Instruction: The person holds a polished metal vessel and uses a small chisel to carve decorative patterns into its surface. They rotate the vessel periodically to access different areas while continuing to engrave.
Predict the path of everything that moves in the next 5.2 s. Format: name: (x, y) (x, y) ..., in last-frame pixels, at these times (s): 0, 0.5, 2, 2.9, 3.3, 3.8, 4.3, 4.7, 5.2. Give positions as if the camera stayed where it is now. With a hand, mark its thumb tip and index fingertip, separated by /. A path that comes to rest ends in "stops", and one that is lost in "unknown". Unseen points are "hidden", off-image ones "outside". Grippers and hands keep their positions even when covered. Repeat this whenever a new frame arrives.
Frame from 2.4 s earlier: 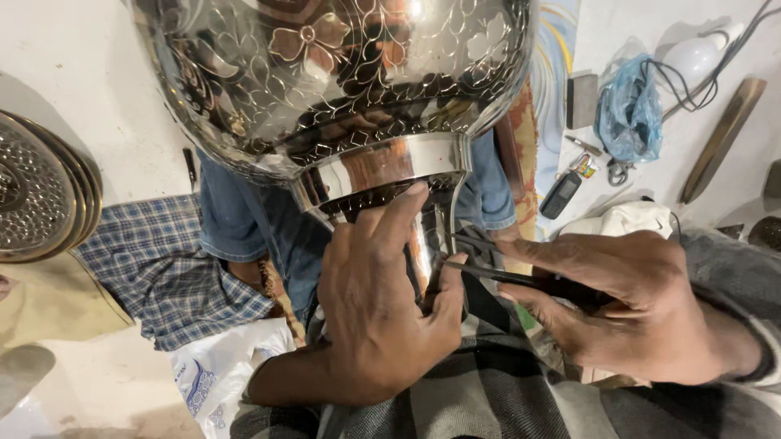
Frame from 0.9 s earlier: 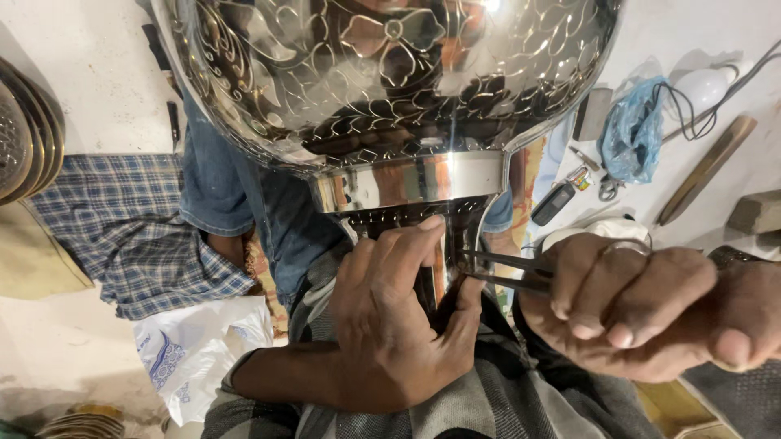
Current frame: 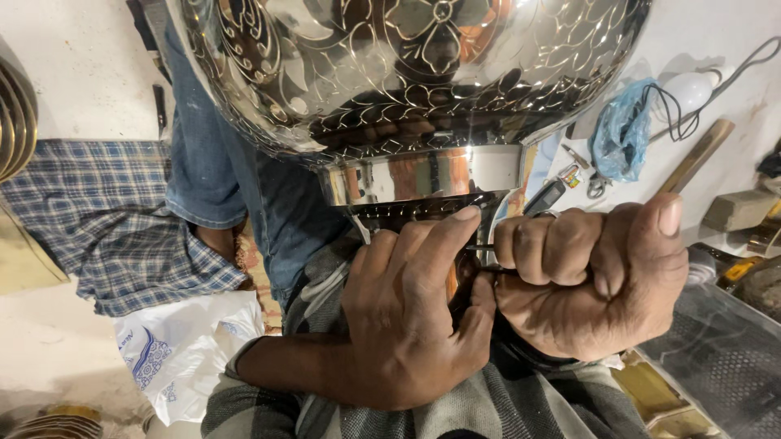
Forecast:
engraved polished metal vase: (415, 107) (413, 113) (427, 105) (412, 114) (414, 112) (417, 110) (436, 110) (427, 116) (421, 120)
dark two-pronged metal scribing tool: (537, 260) (545, 272) (603, 328) (593, 307) (590, 281) (569, 258) (606, 305) (586, 301) (573, 286)
left hand: (475, 274)/(461, 207) (475, 274)/(460, 208) (493, 276)/(473, 207) (475, 281)/(464, 215) (478, 278)/(462, 210) (498, 275)/(480, 220) (520, 294)/(543, 277) (503, 288)/(519, 271) (491, 286)/(466, 240)
right hand: (677, 220)/(600, 292) (662, 238)/(599, 305) (694, 330)/(584, 363) (687, 285)/(594, 343) (667, 250)/(591, 312) (675, 221)/(598, 261) (660, 325)/(579, 305) (596, 325)/(590, 283) (563, 342)/(520, 275)

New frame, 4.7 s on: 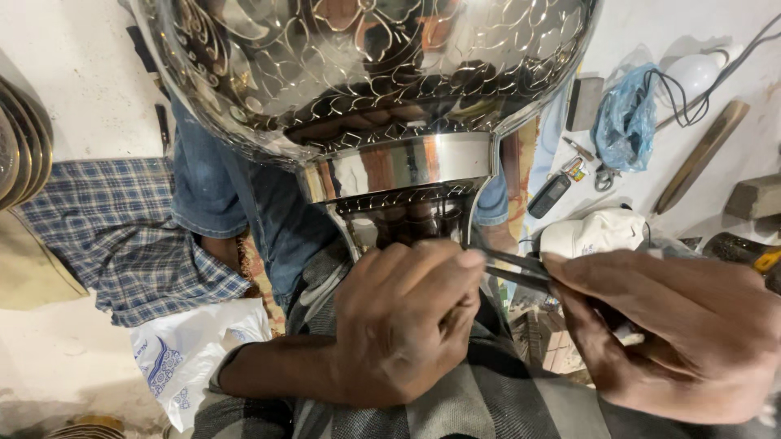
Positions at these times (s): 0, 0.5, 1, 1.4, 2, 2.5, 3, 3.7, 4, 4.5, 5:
engraved polished metal vase: (378, 104) (373, 108) (363, 119) (363, 100) (359, 92) (364, 94) (367, 93) (395, 92) (390, 96) (399, 95) (410, 89)
dark two-pronged metal scribing tool: (561, 283) (554, 271) (522, 264) (481, 275) (502, 273) (527, 242) (514, 261) (532, 256) (531, 263) (538, 260) (539, 265)
left hand: (476, 274)/(470, 248) (463, 272)/(417, 220) (478, 308)/(376, 261) (450, 343)/(330, 306) (452, 333)/(335, 295) (455, 324)/(343, 283) (443, 329)/(364, 283) (445, 317)/(391, 283) (434, 318)/(377, 283) (438, 325)/(401, 278) (390, 312)/(344, 310)
right hand: (573, 308)/(564, 265) (549, 330)/(499, 262) (518, 281)/(485, 236) (600, 321)/(559, 251) (552, 317)/(533, 276) (524, 256)/(483, 218) (541, 288)/(506, 234) (515, 281)/(523, 243) (514, 276)/(517, 233) (519, 278)/(522, 238) (524, 294)/(508, 247)

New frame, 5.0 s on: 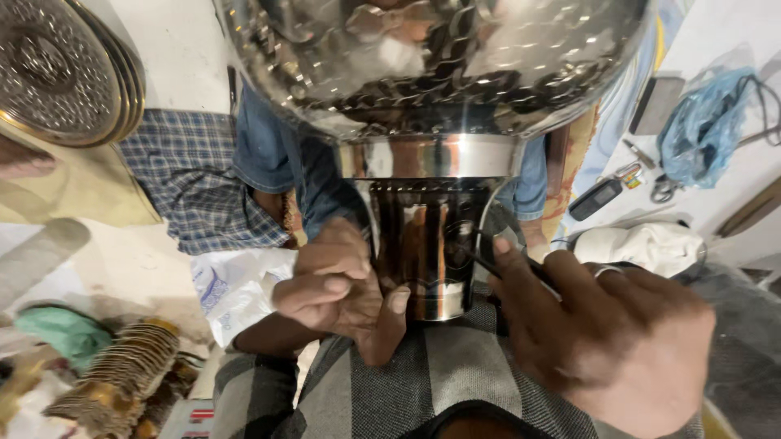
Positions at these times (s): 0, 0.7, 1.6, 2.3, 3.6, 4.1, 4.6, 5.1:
engraved polished metal vase: (433, 95) (406, 98) (405, 93) (407, 94) (412, 92) (408, 94) (404, 98) (397, 93)
dark two-pronged metal scribing tool: (531, 271) (479, 297) (544, 319) (521, 250) (530, 314) (547, 298) (528, 284) (497, 246)
left hand: (387, 286)/(345, 277) (377, 293)/(366, 301) (388, 296)/(392, 299) (399, 297)/(405, 296) (461, 271)/(461, 258) (456, 272)/(465, 253) (433, 320)/(425, 304) (414, 314)/(411, 305)
right hand: (513, 293)/(505, 249) (471, 383)/(478, 370) (617, 346)/(537, 342) (623, 238)/(557, 297) (521, 321)/(513, 305) (536, 302)/(534, 275) (550, 301)/(519, 296) (541, 255)/(538, 226)

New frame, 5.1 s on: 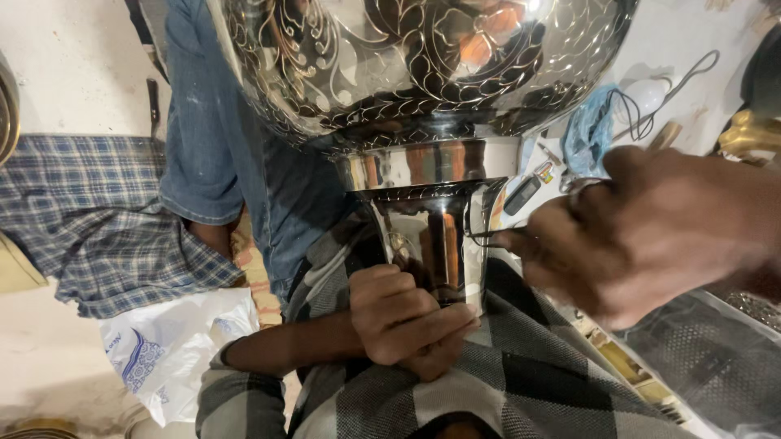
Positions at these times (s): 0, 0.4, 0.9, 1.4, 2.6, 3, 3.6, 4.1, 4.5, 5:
engraved polished metal vase: (425, 100) (423, 97) (420, 104) (416, 107) (424, 98) (432, 93) (485, 69) (440, 66) (463, 86) (445, 75)
dark two-pronged metal scribing tool: (519, 239) (562, 240) (551, 262) (531, 261) (572, 252) (570, 199) (577, 245) (518, 239) (567, 221) (549, 242)
left hand: (469, 318)/(468, 309) (473, 316)/(474, 304) (468, 322)/(473, 306) (462, 316)/(469, 310) (453, 322)/(459, 305) (459, 333)/(468, 315) (487, 381)/(527, 335) (460, 353)/(494, 312) (459, 342)/(472, 294) (465, 350)/(491, 311)
right hand: (562, 241)/(557, 215) (565, 251)/(548, 243) (534, 282)/(533, 262) (582, 290)/(532, 264) (549, 226)/(528, 243) (572, 208)/(594, 178) (567, 251)/(623, 227) (498, 232)/(498, 217) (533, 234)/(574, 208) (505, 247)/(551, 222)

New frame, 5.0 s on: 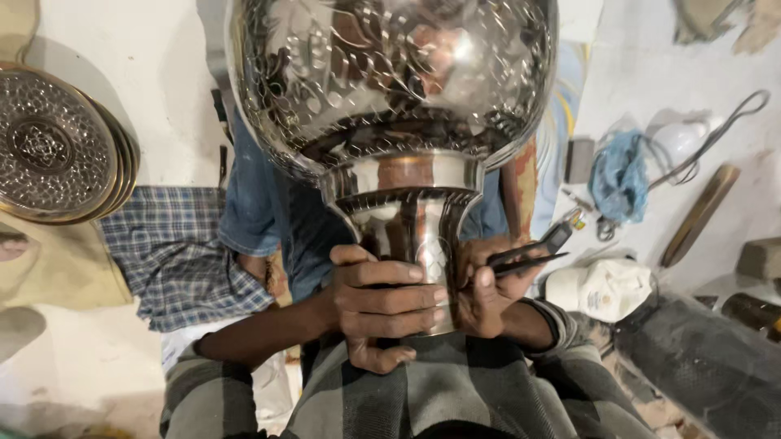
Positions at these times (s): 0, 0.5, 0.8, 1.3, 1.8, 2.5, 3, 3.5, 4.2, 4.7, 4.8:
engraved polished metal vase: (395, 116) (393, 128) (388, 129) (386, 133) (386, 132) (384, 140) (376, 135) (373, 135) (376, 139) stops
dark two-pronged metal scribing tool: (519, 260) (521, 271) (525, 280) (524, 277) (525, 276) (476, 268) (461, 267) (512, 264) (458, 267) (470, 286) (486, 294)
left hand: (411, 345)/(437, 309) (453, 281)/(424, 215) (446, 259)/(424, 186) (441, 257)/(424, 185) (443, 257)/(424, 184) (418, 320)/(370, 280) (416, 320)/(364, 285) (417, 319)/(365, 282) (420, 329)/(377, 296) (419, 321)/(373, 290) (417, 318)/(374, 289)
right hand: (478, 266)/(518, 241) (505, 276)/(516, 242) (512, 304)/(514, 266) (515, 296)/(512, 253) (525, 297)/(511, 255) (488, 286)/(480, 259) (498, 282)/(486, 256) (486, 272)/(490, 250) (502, 299)/(473, 285) (502, 342)/(477, 299) (523, 330)/(502, 294)

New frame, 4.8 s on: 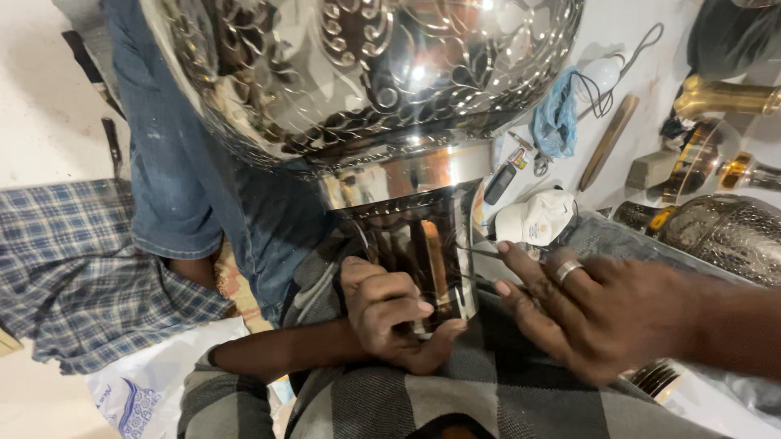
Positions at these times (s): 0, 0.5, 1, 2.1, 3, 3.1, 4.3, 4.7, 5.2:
engraved polished metal vase: (378, 119) (397, 106) (414, 94) (416, 101) (397, 109) (406, 107) (416, 108) (413, 111) (399, 115)
dark two-pronged metal scribing tool: (506, 271) (577, 222) (530, 208) (533, 212) (521, 232) (532, 243) (565, 246) (540, 244) (531, 264)
left hand: (464, 321)/(417, 303) (456, 336)/(422, 309) (455, 318)/(447, 317) (454, 341)/(459, 315) (467, 324)/(484, 299) (475, 314)/(486, 283) (488, 242)/(471, 183) (493, 275)/(460, 221) (478, 347)/(402, 316)
right hand: (549, 301)/(526, 270) (530, 208)/(523, 234) (539, 207)/(547, 184) (526, 230)/(547, 190) (492, 249)/(534, 217) (502, 254)/(544, 221) (558, 272)/(538, 224) (551, 266)/(530, 248) (537, 277)/(525, 253)

